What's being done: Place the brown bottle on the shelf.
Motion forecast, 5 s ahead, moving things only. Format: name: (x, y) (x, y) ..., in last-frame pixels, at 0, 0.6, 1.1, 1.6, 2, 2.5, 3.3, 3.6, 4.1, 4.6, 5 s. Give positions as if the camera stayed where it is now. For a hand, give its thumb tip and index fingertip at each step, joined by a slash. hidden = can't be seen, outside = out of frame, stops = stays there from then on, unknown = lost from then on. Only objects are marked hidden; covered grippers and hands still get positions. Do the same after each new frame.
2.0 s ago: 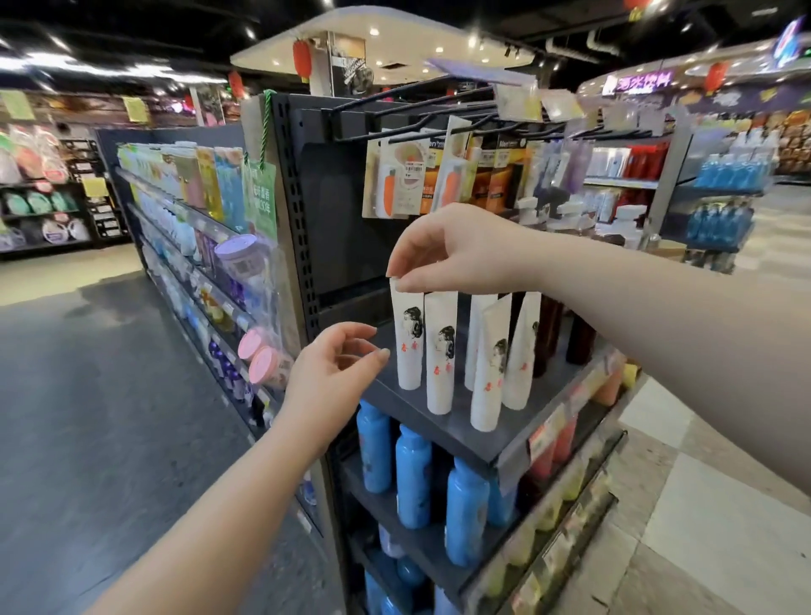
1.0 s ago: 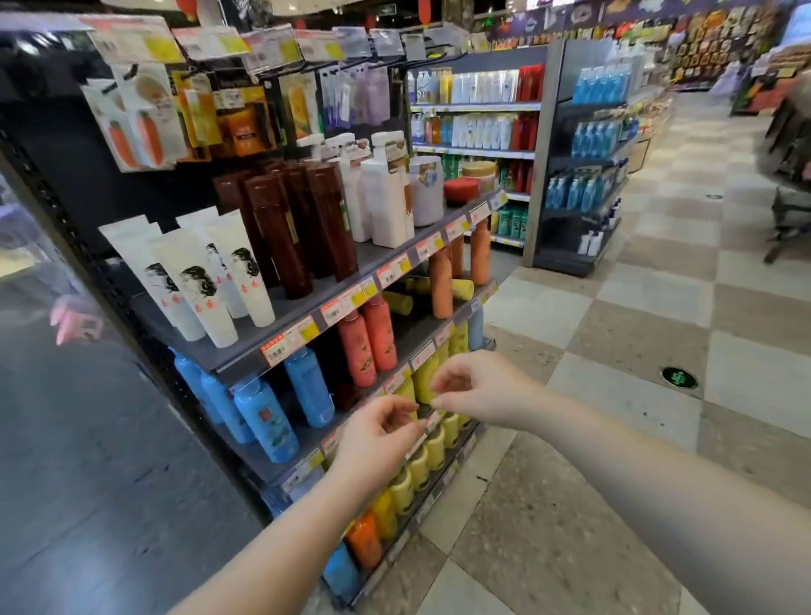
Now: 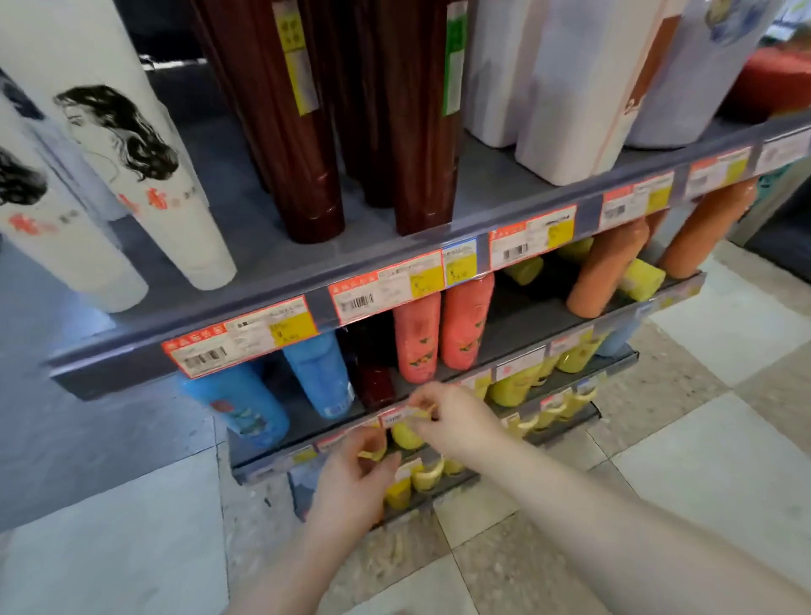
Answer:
brown bottle with yellow sticker: (374, 378) (369, 370) (379, 387) (409, 424) (434, 434) (513, 444) (343, 69) (282, 65) (275, 129) (292, 114) (276, 121)
brown bottle with yellow sticker: (279, 108) (279, 108) (279, 108) (279, 108) (279, 108) (279, 108) (279, 108) (279, 108) (279, 108) (279, 108) outside
left hand: (398, 452)/(393, 439) (368, 397)/(365, 380) (380, 425)/(389, 405) (429, 432)/(418, 425) (461, 448)/(445, 433) (568, 496)/(537, 451) (385, 205)/(314, 8) (365, 171)/(279, 48) (333, 174)/(258, 89) (345, 180)/(285, 96) (332, 177)/(274, 96)
right hand: (408, 417)/(406, 402) (369, 392)/(382, 369) (385, 416)/(388, 404) (431, 493)/(436, 453) (471, 517)/(480, 469) (615, 551)/(583, 461) unknown

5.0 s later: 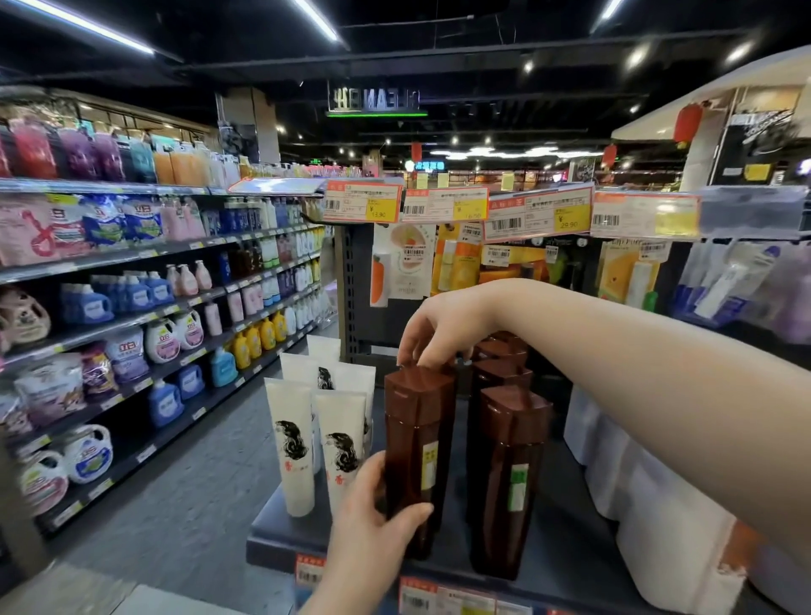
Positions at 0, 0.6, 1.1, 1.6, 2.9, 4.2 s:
brown bottle with yellow sticker: (444, 387) (432, 370) stops
left hand: (429, 508)/(412, 460) (430, 509)/(414, 465) (434, 516)/(409, 457) (436, 523)/(410, 461) (434, 532)/(406, 473) (432, 541)/(417, 490)
right hand: (419, 363)/(396, 362) (422, 377)/(400, 358) (423, 373)/(399, 353) (425, 368)/(406, 344) (495, 428)/(476, 373) (507, 343)/(465, 326)

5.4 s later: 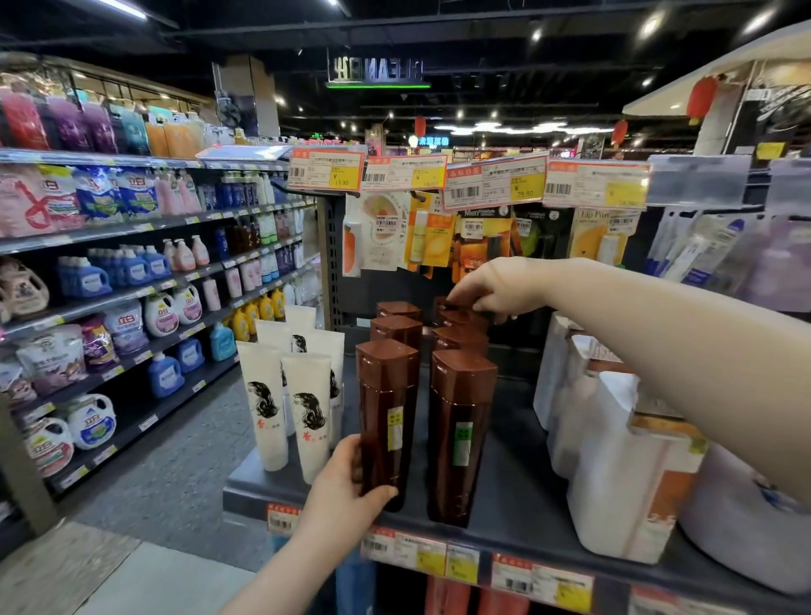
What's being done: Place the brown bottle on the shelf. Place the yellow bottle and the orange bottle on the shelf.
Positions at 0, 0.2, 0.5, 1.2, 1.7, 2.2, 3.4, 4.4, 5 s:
brown bottle with yellow sticker: (385, 422) (383, 420) (378, 400) (378, 400) (378, 400) (378, 400) hidden hidden hidden
dark brown bottle with angular cap: (454, 307) (457, 308) (472, 308) (544, 369) hidden hidden hidden hidden hidden
left hand: (394, 488)/(374, 433) (396, 482)/(370, 427) (396, 466)/(358, 421) outside/(451, 584) outside outside outside outside outside
right hand: (474, 305)/(442, 298) (480, 310)/(447, 301) (490, 320)/(465, 301) (612, 505)/(564, 455) outside outside outside outside outside

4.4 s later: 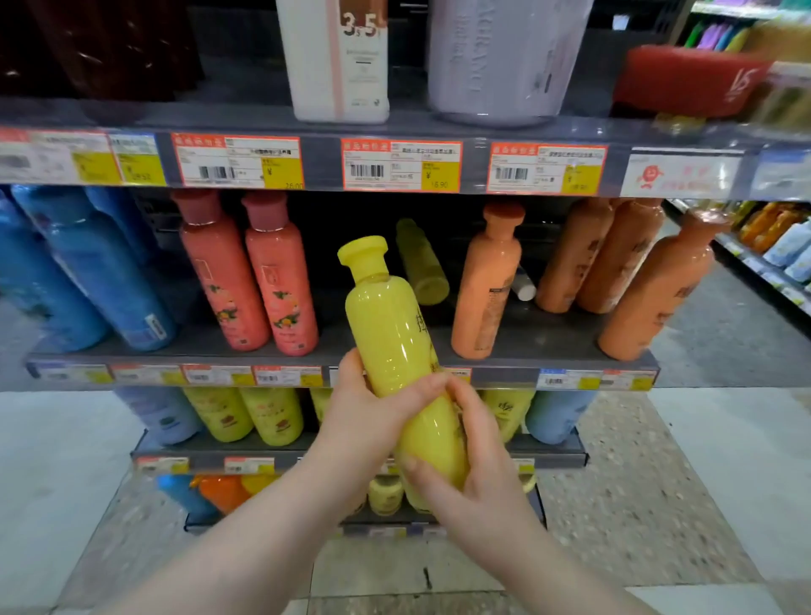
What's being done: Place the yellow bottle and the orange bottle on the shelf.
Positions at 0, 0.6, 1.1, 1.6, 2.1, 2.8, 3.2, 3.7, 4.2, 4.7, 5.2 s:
yellow shampoo bottle: (403, 365) (371, 284) (406, 268) (404, 276) (398, 276) (410, 275) stops
orange shampoo bottle: (487, 281) (487, 281) (487, 281) (487, 281) (515, 280) (550, 281) (548, 275) (563, 280) (578, 276) (594, 276) (600, 277)
left hand: (450, 382)/(400, 345) (414, 325)/(364, 294) (424, 317)/(388, 280) (422, 324)/(389, 288) (418, 326)/(383, 290) (450, 335)/(435, 319) (543, 321)/(517, 276) (541, 333)/(528, 292) (572, 339)/(548, 297) (584, 340)/(560, 299) (591, 338)/(559, 299)
right hand: (396, 461)/(440, 367) (369, 349)/(391, 303) (387, 336)/(410, 299) (448, 357)/(454, 342) (482, 334)/(506, 308) (523, 334)/(538, 309) (523, 346)/(539, 313) (549, 342)/(557, 306) (611, 345)/(646, 322) (604, 338)/(630, 305) (621, 341)/(657, 309)

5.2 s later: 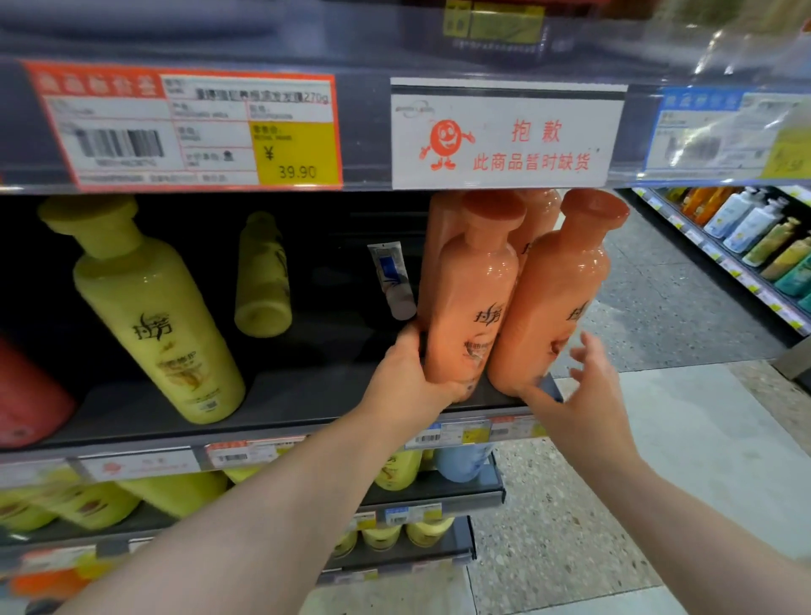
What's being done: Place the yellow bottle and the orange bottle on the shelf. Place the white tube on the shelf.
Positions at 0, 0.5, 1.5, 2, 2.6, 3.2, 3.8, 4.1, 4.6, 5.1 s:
white tube with woman's portrait: (393, 279) (377, 277) (331, 329) (329, 342) (252, 434) hidden hidden hidden hidden hidden
left hand: (473, 381)/(437, 323) (342, 364)/(331, 334) (323, 365)/(330, 326) (324, 349)/(329, 323) (250, 487)/(235, 414) unknown
right hand: (516, 381)/(564, 331) (354, 339)/(349, 296) (337, 380)/(343, 376) (331, 358)/(329, 364) (256, 505)/(238, 458) unknown

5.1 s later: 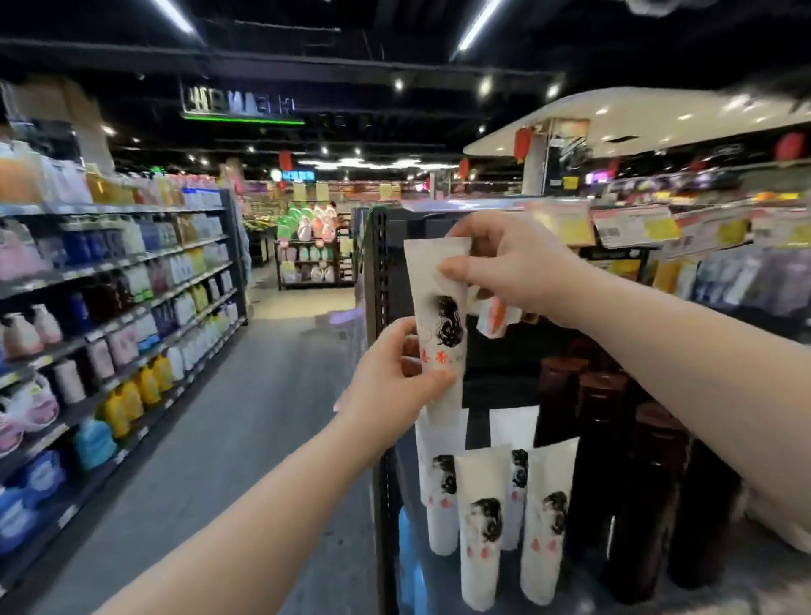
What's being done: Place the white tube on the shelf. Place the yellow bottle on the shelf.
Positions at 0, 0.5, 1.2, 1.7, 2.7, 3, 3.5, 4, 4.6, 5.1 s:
white tube with woman's portrait: hidden (423, 428) (436, 412) (436, 410) (442, 398) (442, 398) (442, 398) (442, 398) hidden hidden
white tube with woman's portrait: (441, 327) (460, 323) (486, 416) (495, 418) (507, 402) (507, 402) (507, 402) (507, 402) hidden hidden
left hand: (459, 366)/(449, 327) (440, 362)/(438, 344) (443, 377)/(447, 376) (447, 378)/(447, 379) (440, 349)/(447, 352) (459, 387)/(473, 400) outside outside unknown
right hand: (433, 261)/(436, 247) (453, 283)/(447, 273) (481, 388)/(486, 380) (491, 387)/(486, 383) (477, 371)/(459, 361) (507, 406)/(487, 390) outside unknown

